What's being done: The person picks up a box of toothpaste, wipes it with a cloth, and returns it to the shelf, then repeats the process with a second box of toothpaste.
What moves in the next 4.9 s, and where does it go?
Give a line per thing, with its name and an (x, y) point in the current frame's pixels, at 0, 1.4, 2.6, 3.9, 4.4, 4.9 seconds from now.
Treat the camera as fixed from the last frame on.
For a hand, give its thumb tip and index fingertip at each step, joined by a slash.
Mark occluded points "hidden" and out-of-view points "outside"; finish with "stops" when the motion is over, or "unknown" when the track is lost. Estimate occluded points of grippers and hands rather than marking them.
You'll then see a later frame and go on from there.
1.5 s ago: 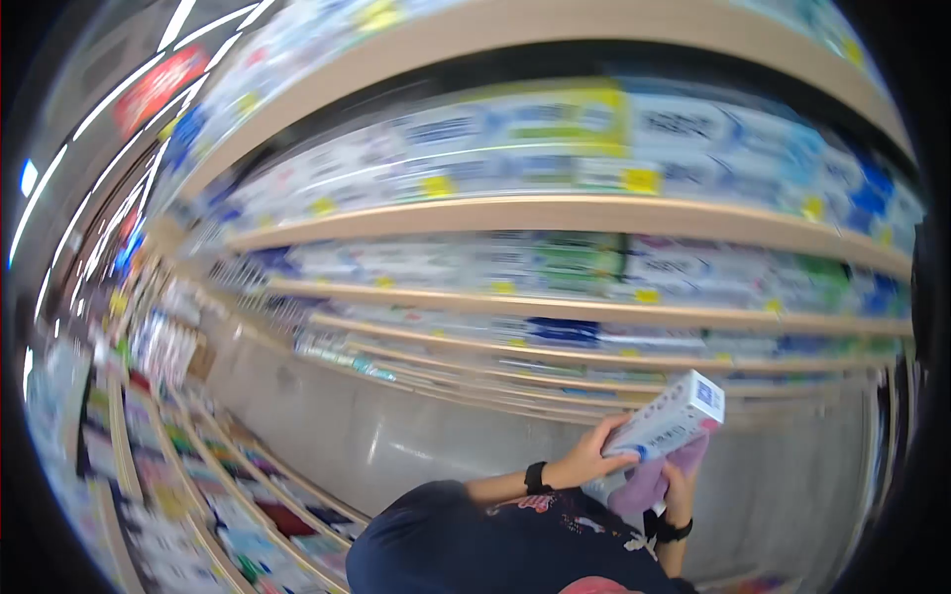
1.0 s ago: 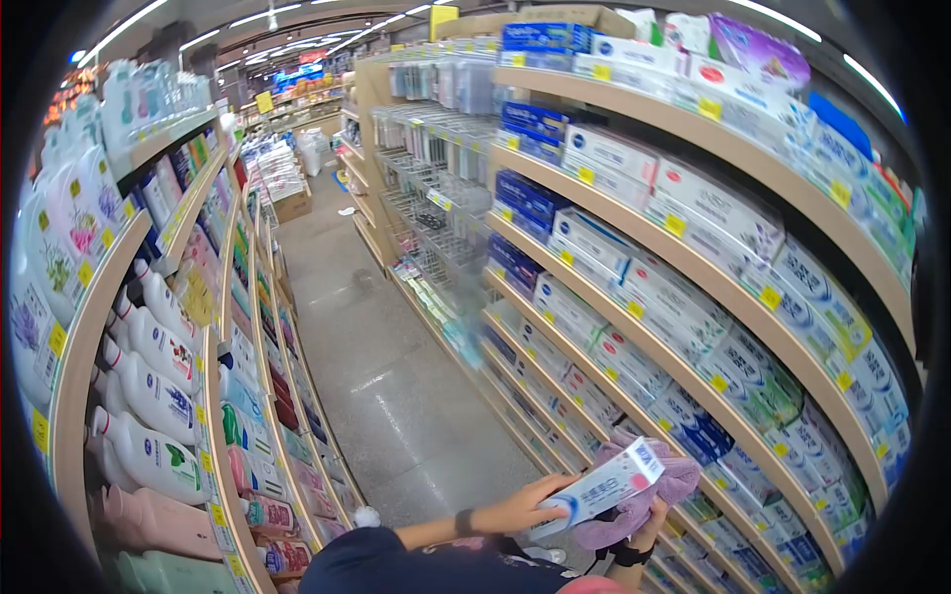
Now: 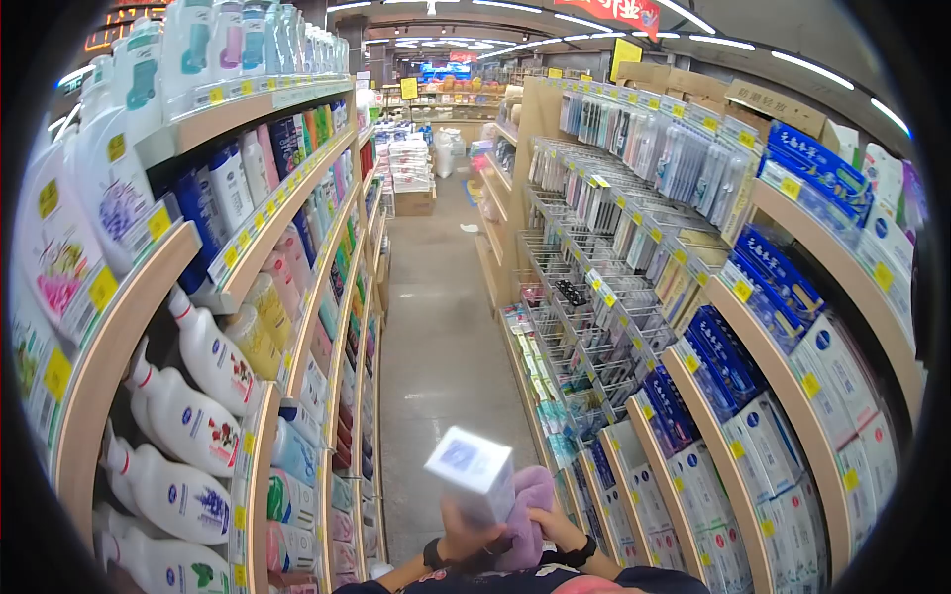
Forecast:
white and pink toothpaste box: (475, 478) (412, 243) (405, 187) (437, 153) (436, 137) (420, 134)
purple cloth: (526, 515) (429, 221) (413, 160) (446, 142) (442, 134) (429, 126)
left hand: (505, 522)/(457, 477) (409, 264)/(399, 241) (401, 191)/(402, 189) (434, 154)/(435, 155) (432, 144)/(432, 139) (418, 138)/(420, 142)
right hand: (519, 508)/(515, 488) (425, 225)/(439, 207) (410, 157)/(412, 158) (444, 141)/(448, 139) (441, 134)/(446, 131) (428, 127)/(427, 125)

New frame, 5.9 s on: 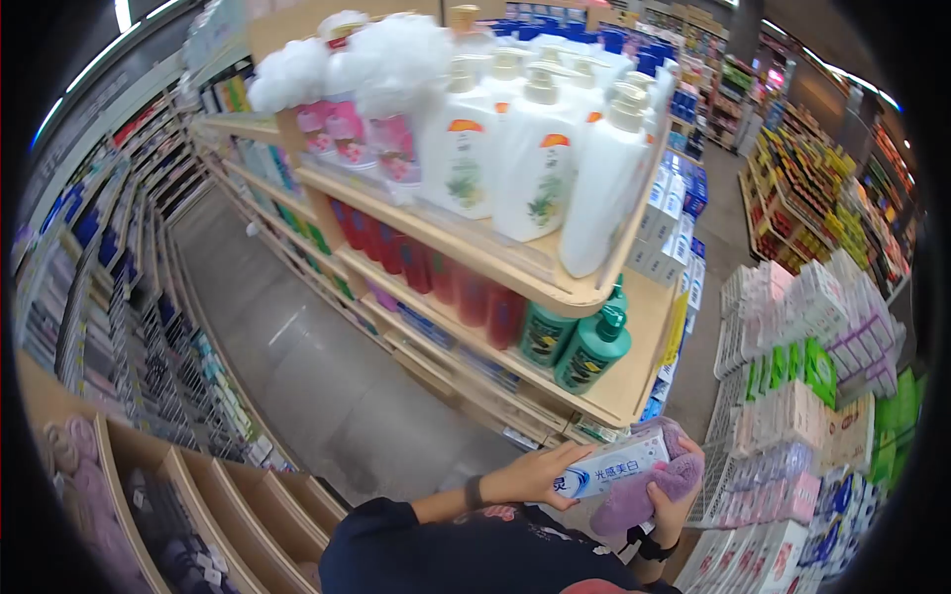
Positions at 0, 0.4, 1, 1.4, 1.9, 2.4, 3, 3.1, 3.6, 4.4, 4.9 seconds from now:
white and pink toothpaste box: (609, 465) (445, 419) (272, 401) (218, 321) (209, 277) (179, 246) (166, 229) (164, 220) (172, 190) (170, 183) (158, 193)
purple cloth: (651, 486) (472, 435) (276, 362) (224, 287) (212, 246) (178, 226) (168, 218) (168, 212) (172, 200) (172, 187) (161, 194)
left hand: (571, 499)/(592, 441) (437, 462)/(424, 407) (297, 446)/(286, 413) (233, 354)/(219, 332) (219, 306)/(219, 292) (186, 269)/(186, 255) (172, 246)/(164, 239) (167, 237)/(158, 229) (169, 202)/(163, 194) (162, 195)/(162, 194) (156, 199)/(153, 201)
right hand: (646, 482)/(679, 439) (469, 430)/(488, 383) (273, 364)/(260, 341) (226, 294)/(215, 272) (213, 253)/(202, 242) (178, 230)/(175, 220) (167, 218)/(167, 211) (167, 210)/(169, 203) (172, 195)/(173, 195) (173, 179)/(174, 182) (161, 189)/(162, 191)

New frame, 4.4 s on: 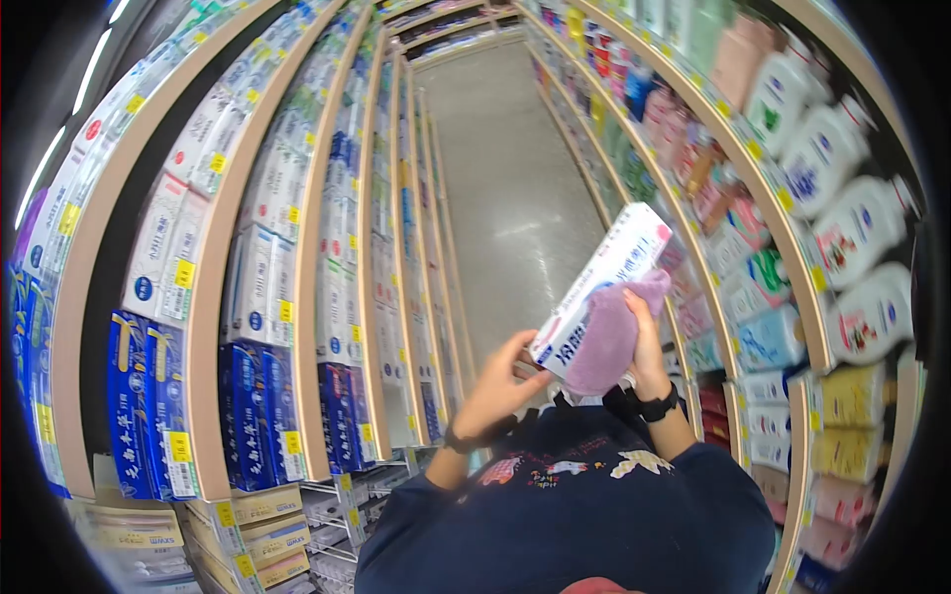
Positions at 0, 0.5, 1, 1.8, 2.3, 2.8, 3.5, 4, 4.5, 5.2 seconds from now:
white and pink toothpaste box: (599, 291) (474, 185) (432, 92) (395, 69) (357, 85) (352, 96) (349, 105) (348, 105) hidden hidden
purple cloth: (609, 336) (495, 212) (453, 120) (411, 75) (375, 88) (371, 89) (367, 93) (365, 92) (364, 88) (359, 84)
left hand: (551, 370)/(543, 335) (465, 233)/(448, 221) (426, 122)/(407, 110) (392, 93)/(378, 84) (352, 103)/(342, 96) (354, 116)/(341, 108) (351, 122)/(336, 120) stops
right hand: (627, 290)/(615, 282) (491, 180)/(490, 181) (444, 102)/(445, 103) (404, 67)/(409, 62) (366, 80)/(366, 86) (361, 86)/(359, 93) (356, 90)/(353, 99) (358, 88)/(354, 94) (355, 81)/(352, 94) (350, 77)/(348, 90)

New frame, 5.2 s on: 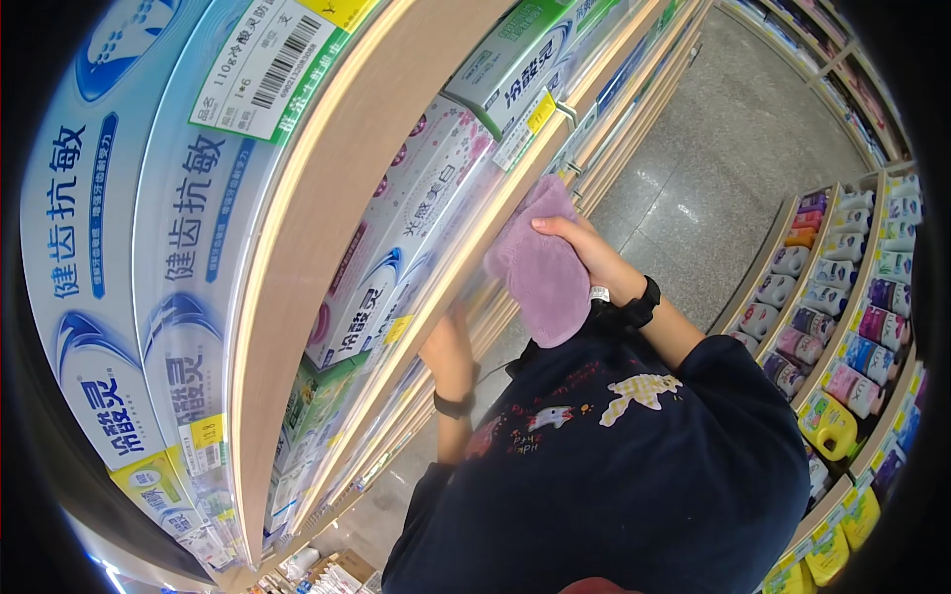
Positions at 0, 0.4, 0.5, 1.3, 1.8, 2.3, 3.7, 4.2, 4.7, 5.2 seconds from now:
white and pink toothpaste box: hidden hidden hidden hidden hidden hidden hidden (478, 279) (482, 270) (503, 246)
purple cloth: (539, 263) (549, 260) (563, 262) (562, 278) (573, 253) (577, 240) (576, 247) (569, 253) (569, 251) (580, 277)
left hand: (461, 301)/(433, 280) (462, 301)/(431, 281) (461, 301)/(431, 281) (490, 284)/(479, 265) (524, 289)/(509, 263) (536, 287)/(510, 253) (531, 274)/(518, 244) (522, 283)/(483, 256) (502, 283)/(476, 254) (485, 250)/(463, 235)
right hand: (538, 219)/(523, 203) (543, 217)/(527, 203) (557, 225)/(540, 209) (549, 271)/(531, 218) (546, 277)/(529, 235) (548, 265)/(531, 231) (547, 271)/(535, 241) (543, 275)/(531, 242) (545, 272)/(533, 241) (565, 286)/(550, 245)

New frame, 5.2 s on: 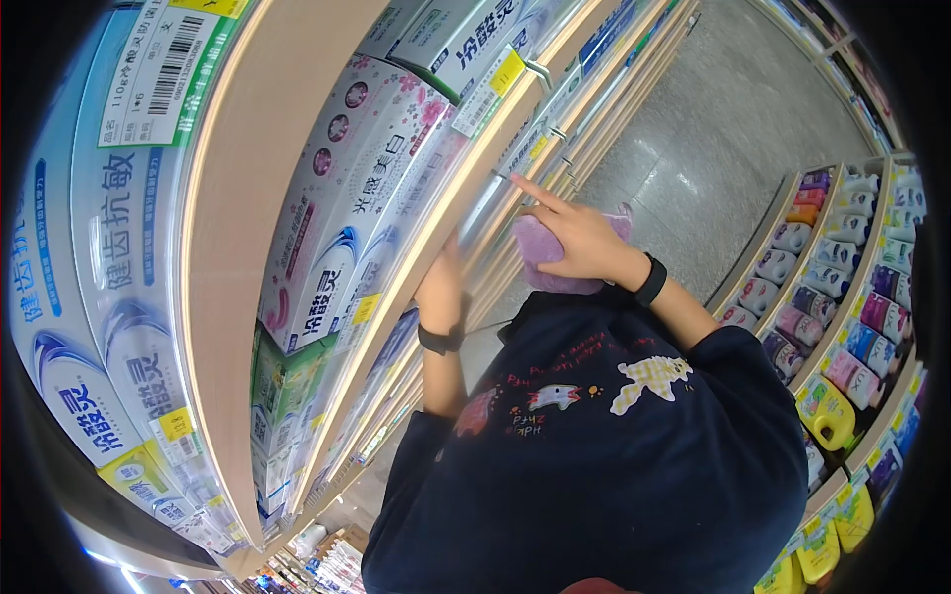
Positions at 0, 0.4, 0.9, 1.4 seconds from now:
left hand: (460, 222)/(436, 207) (465, 219)/(435, 206) (475, 232)/(436, 215) (474, 235)/(435, 215)
right hand: (546, 258)/(529, 215) (537, 240)/(520, 198) (539, 249)/(522, 207) (535, 243)/(514, 177)

